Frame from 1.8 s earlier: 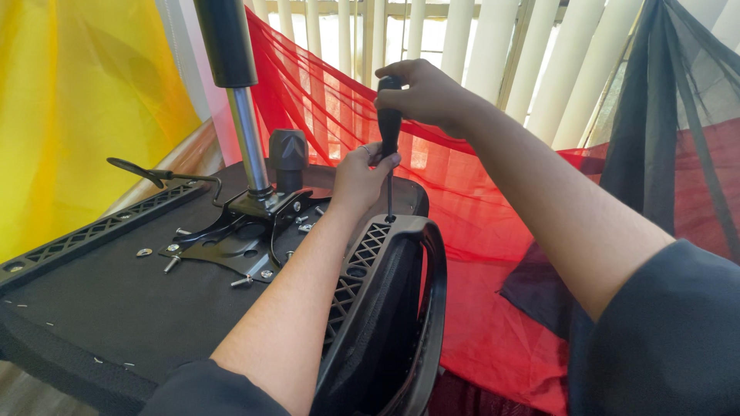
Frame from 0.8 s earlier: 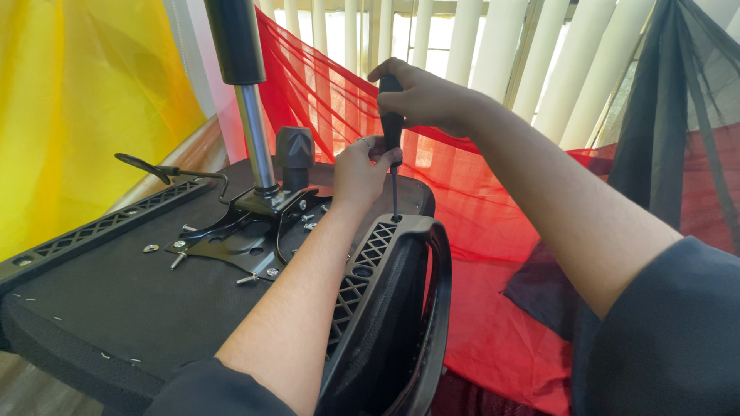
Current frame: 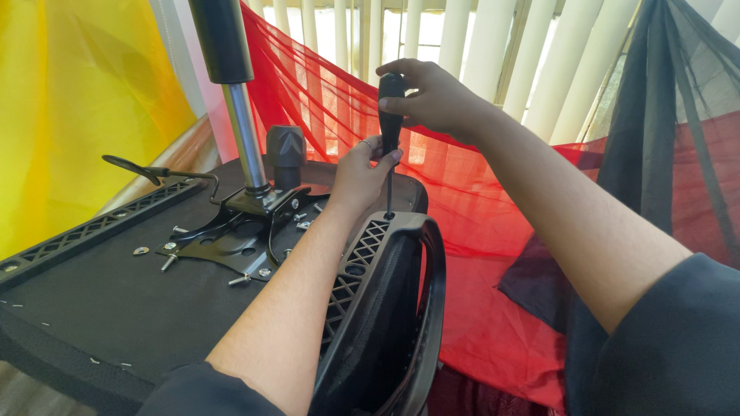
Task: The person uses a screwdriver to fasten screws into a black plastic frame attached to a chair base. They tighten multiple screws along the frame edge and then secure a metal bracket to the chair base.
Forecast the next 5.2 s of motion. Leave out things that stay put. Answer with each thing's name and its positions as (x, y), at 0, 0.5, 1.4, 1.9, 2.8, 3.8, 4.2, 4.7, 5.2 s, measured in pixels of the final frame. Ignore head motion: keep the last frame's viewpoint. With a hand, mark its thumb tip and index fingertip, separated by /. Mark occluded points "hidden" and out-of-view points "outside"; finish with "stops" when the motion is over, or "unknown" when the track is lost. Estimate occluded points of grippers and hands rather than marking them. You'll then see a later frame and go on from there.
black-handled screwdriver: (390, 136) (396, 145) (390, 138) (392, 137) (370, 157) (451, 78) (456, 168) (417, 169) (409, 151)
left hand: (399, 152)/(392, 141) (410, 160)/(398, 152) (401, 148)/(388, 139) (401, 147)/(385, 135) (327, 183)/(323, 178) (310, 225)/(305, 211) (353, 279)/(351, 266) (361, 277)/(360, 267) (357, 278)/(363, 267)
right hand: (381, 104)/(378, 74) (379, 112)/(405, 84) (375, 105)/(392, 76) (369, 106)/(392, 81) (366, 113)/(366, 76) (507, 18)/(510, 12) (474, 123)/(516, 73) (428, 120)/(467, 70) (418, 97)/(456, 49)

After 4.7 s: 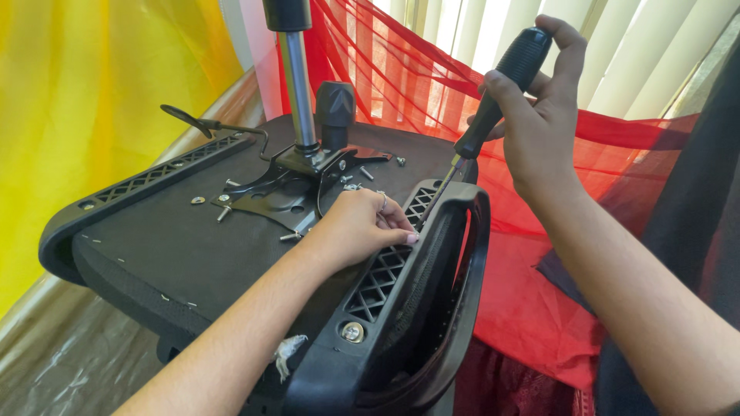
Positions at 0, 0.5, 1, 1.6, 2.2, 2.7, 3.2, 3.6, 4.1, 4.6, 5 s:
black-handled screwdriver: (476, 134) (470, 115) (469, 121) (446, 141) (437, 144) (439, 144) (512, 98) (501, 108) (480, 113) (465, 111) (464, 112)
silver screw: (399, 235) (399, 235) (399, 234) (407, 240) (411, 234) (413, 243) (383, 218) (361, 200) hidden hidden hidden
left hand: (408, 240)/(406, 230) (403, 241)/(409, 230) (401, 244)/(399, 231) (402, 249)/(400, 238) (400, 234)/(406, 229) (407, 246)/(408, 237) (407, 241)/(405, 236) (363, 199)/(352, 199) (431, 167)/(436, 153) (433, 178)/(444, 153) (434, 183)/(443, 151)
right hand: (496, 82)/(545, 27) (489, 56)/(537, 3) (480, 65)/(528, 3) (451, 88)/(494, 30) (424, 105)/(467, 28) (425, 105)/(477, 29) (525, 49)/outside (502, 70)/(552, 9) (474, 77)/(510, 23) (468, 86)/(484, 24) (454, 83)/(495, 32)

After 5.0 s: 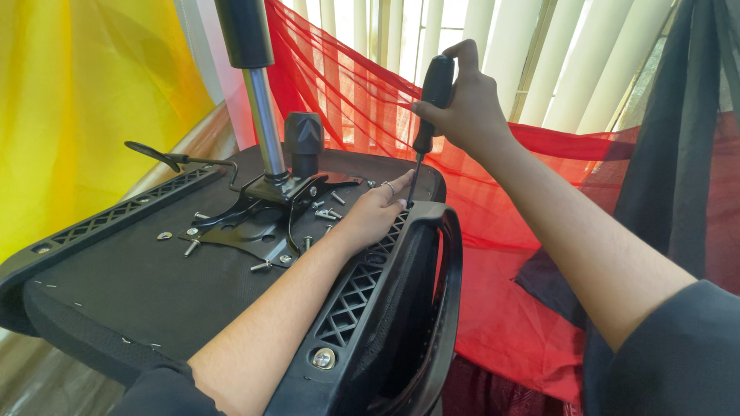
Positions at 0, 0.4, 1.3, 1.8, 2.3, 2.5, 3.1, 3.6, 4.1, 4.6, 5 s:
black-handled screwdriver: (425, 133) (436, 135) (391, 185) (375, 175) (368, 183) (368, 191) (360, 263) (314, 298) (312, 262) (287, 259) (308, 244)
silver screw: hidden hidden (312, 235) (232, 292) (281, 261) (279, 265) (275, 275) stops
flat silver washer: (339, 260) (339, 260) (339, 260) (319, 270) (317, 270) (325, 263) (303, 267) stops
left hand: (404, 202)/(411, 170) (359, 195)/(354, 193) (312, 258)/(303, 240) (232, 314)/(231, 290) (295, 282)/(289, 260) (314, 284)/(312, 274) (298, 343)/(308, 321) (316, 353)/(333, 328) (314, 348)/(334, 328) (313, 346)/(331, 328) (311, 343)/(334, 330)
right hand: (413, 105)/(448, 57) (425, 107)/(466, 63) (388, 143)/(438, 98) (385, 119)/(463, 40) (371, 135)/(428, 74) (373, 141)/(434, 76) (348, 195)/(423, 87) (283, 237)/(347, 121) (262, 224)/(307, 85) (232, 213)/(214, 86) (256, 175)/(309, 86)

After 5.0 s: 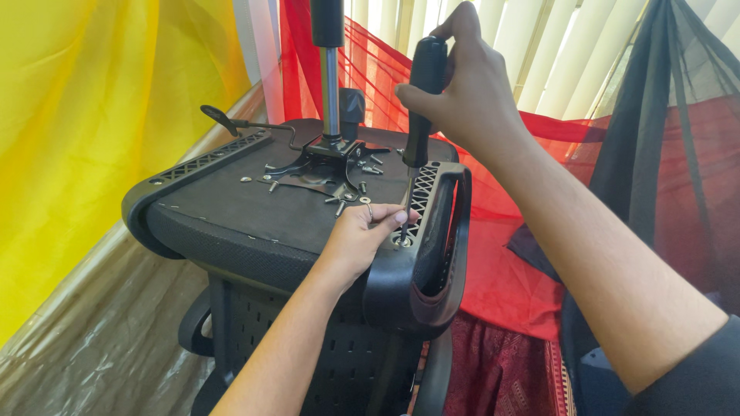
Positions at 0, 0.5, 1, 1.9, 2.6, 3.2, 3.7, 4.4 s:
black-handled screwdriver: (417, 141) (410, 138) (408, 137) (443, 160) (432, 154) (446, 160) (466, 181) (462, 175)
left hand: (405, 215)/(417, 212) (402, 213)/(416, 216) (407, 213)/(418, 220) (409, 223)/(415, 235) (407, 222)/(413, 236) (408, 222)/(417, 240) stops
right hand: (402, 90)/(440, 39) (408, 81)/(399, 42) (390, 57)/(406, 58) (466, 40)/(466, 85) (441, 95)/(436, 75) (467, 121)/(465, 72) (480, 149)/(513, 116) (484, 141)/(492, 94)

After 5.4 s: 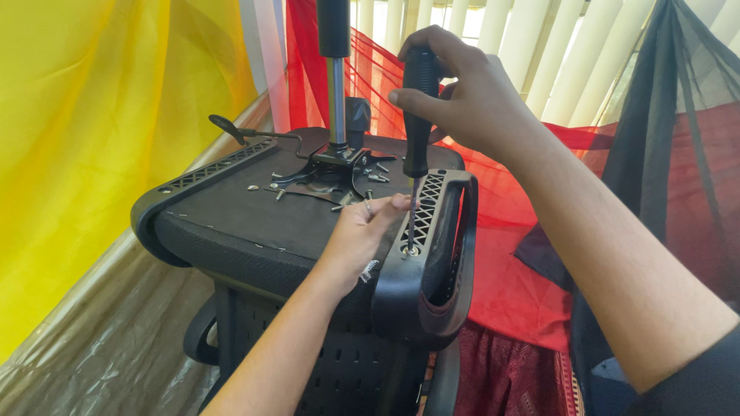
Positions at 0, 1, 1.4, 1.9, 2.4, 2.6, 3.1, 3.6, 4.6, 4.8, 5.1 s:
black-handled screwdriver: (416, 150) (411, 153) (412, 159) (409, 144) (408, 140) (405, 145) (416, 143) (423, 136) (421, 139) stops
left hand: (402, 198)/(417, 207) (415, 200)/(419, 197) (429, 207)/(417, 208) (438, 256)/(385, 228) (449, 249)/(404, 229) (450, 247)/(406, 227) (449, 245)/(409, 226) (444, 246)/(402, 222) (445, 252)/(393, 226) stops
right hand: (393, 100)/(408, 55) (394, 53)/(399, 71) (390, 58)/(397, 78) (398, 80)/(389, 40) (394, 79)/(379, 39) (393, 86)/(370, 41) (397, 79)/(404, 35) (413, 81)/(407, 34) (414, 80)/(406, 35) (403, 75)/(410, 31) (410, 72)/(410, 33)

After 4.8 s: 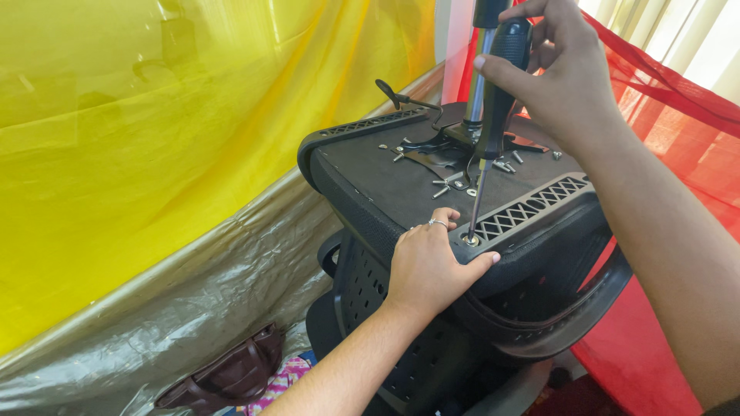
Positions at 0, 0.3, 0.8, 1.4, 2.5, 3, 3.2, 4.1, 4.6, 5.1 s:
black-handled screwdriver: (493, 134) (487, 135) (479, 133) (494, 134) (488, 139) (499, 143) (498, 142) (543, 117) (475, 100) (441, 74)
left hand: (492, 258)/(452, 216) (492, 257)/(451, 214) (490, 256)/(451, 211) (491, 263)/(453, 229) (490, 262)/(453, 231) (487, 262)/(451, 229) (486, 260)/(453, 231) (486, 256)/(457, 230) (450, 250)/(439, 209) (355, 228)/(356, 220)
right hand: (480, 64)/(505, 16) (490, 61)/(506, 17) (489, 60)/(479, 18) (508, 62)/(503, 16) (488, 70)/(479, 22) (491, 78)/(497, 31) (514, 71)/(505, 17) (569, 46)/(637, 7) (501, 46)/(543, 21) (457, 39)/(480, 20)

